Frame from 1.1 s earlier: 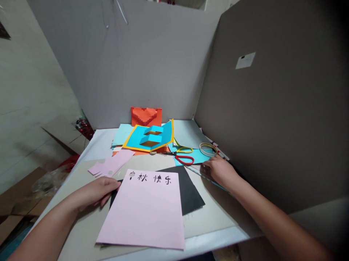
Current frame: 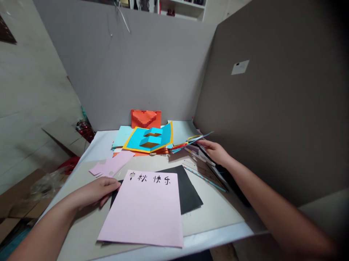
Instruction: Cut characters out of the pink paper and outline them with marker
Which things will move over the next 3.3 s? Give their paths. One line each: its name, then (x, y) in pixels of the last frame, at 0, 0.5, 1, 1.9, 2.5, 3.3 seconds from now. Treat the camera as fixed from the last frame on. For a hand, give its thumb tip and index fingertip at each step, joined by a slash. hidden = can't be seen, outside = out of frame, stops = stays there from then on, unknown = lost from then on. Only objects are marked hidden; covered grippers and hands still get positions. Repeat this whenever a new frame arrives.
stack of colored paper sheets: (191, 143) (191, 141) (189, 137) (187, 135) (186, 134) (189, 134)
red and yellow scissors: (178, 147) (177, 147) (175, 144) (174, 143) (173, 140) (178, 140)
thin tape rolls: (195, 138) (187, 137) hidden hidden hidden hidden
left hand: (125, 183)/(114, 194) (125, 183)/(114, 194) (124, 184)/(116, 195) (125, 184)/(115, 196) (126, 182)/(114, 196) (175, 141)/(169, 134)
right hand: (203, 148)/(196, 144) (204, 143)/(196, 141) (204, 139)/(195, 137) (201, 137)/(193, 132) stops

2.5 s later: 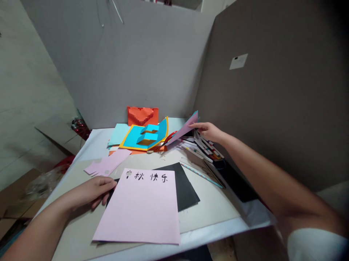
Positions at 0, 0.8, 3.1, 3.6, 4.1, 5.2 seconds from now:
stack of colored paper sheets: (183, 130) (184, 131) (175, 118) (191, 128) (193, 146) hidden
red and yellow scissors: (169, 138) (173, 137) hidden hidden (176, 151) (176, 151)
left hand: (121, 181)/(110, 195) (171, 138)/(165, 131) (170, 120)/(165, 118) (185, 136)/(182, 133) (170, 145)/(169, 139) (105, 147)/(103, 143)
right hand: (199, 132)/(189, 128) (200, 133)/(189, 128) (198, 130)/(197, 130) (207, 117)/(197, 124) (199, 135)/(199, 135) unknown

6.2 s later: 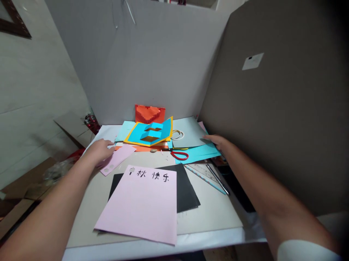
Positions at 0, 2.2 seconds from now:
stack of colored paper sheets: (194, 142) (123, 134)
right hand: (201, 136)/(202, 137) (152, 145)/(156, 136)

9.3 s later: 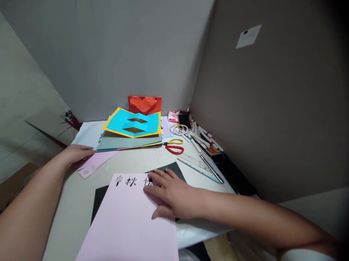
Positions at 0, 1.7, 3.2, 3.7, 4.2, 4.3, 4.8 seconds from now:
pink paper with Chinese characters: (133, 220) (134, 216) (134, 216) (134, 211) (151, 180) (151, 181) (159, 188)
black paper sheet: (172, 172) (172, 172) (172, 172) (177, 182) (185, 169) stops
white marker with black tip: hidden hidden (192, 133) (211, 209) (218, 196) (218, 196) (237, 200)
left hand: (95, 150)/(92, 150) (86, 150)/(86, 152) (89, 155)/(86, 156) (90, 154)/(88, 154) (86, 150)/(82, 148) (86, 150)/(82, 148) (128, 169)/(125, 172)
right hand: (152, 219)/(145, 189) (199, 141)/(200, 139) (188, 143)/(188, 139) (164, 254)/(157, 204) (177, 222)/(168, 194) (178, 219)/(168, 196) (208, 212)/(192, 205)

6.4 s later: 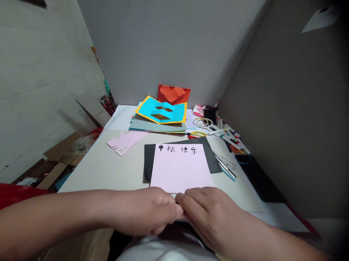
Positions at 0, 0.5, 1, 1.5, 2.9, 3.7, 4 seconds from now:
pink paper with Chinese characters: (181, 168) (181, 168) (181, 168) (178, 183) (173, 177) (171, 173) (170, 170)
black paper sheet: (208, 155) (208, 155) (209, 154) (209, 162) (196, 151) stops
white marker with black tip: (180, 207) (220, 167) (210, 190) (212, 210) (209, 184) (185, 149) (180, 154)
left hand: (185, 211)/(161, 229) (154, 170)/(141, 179) (151, 154)/(151, 146) (154, 160)/(151, 153) (155, 159)/(160, 155) (159, 167)/(158, 155) (159, 168)/(158, 155)
right hand: (185, 211)/(182, 217) (219, 175)/(212, 161) (201, 183)/(196, 177) (209, 202)/(193, 191) (200, 181)/(194, 170) (167, 149)/(169, 152) (166, 153)/(172, 156)

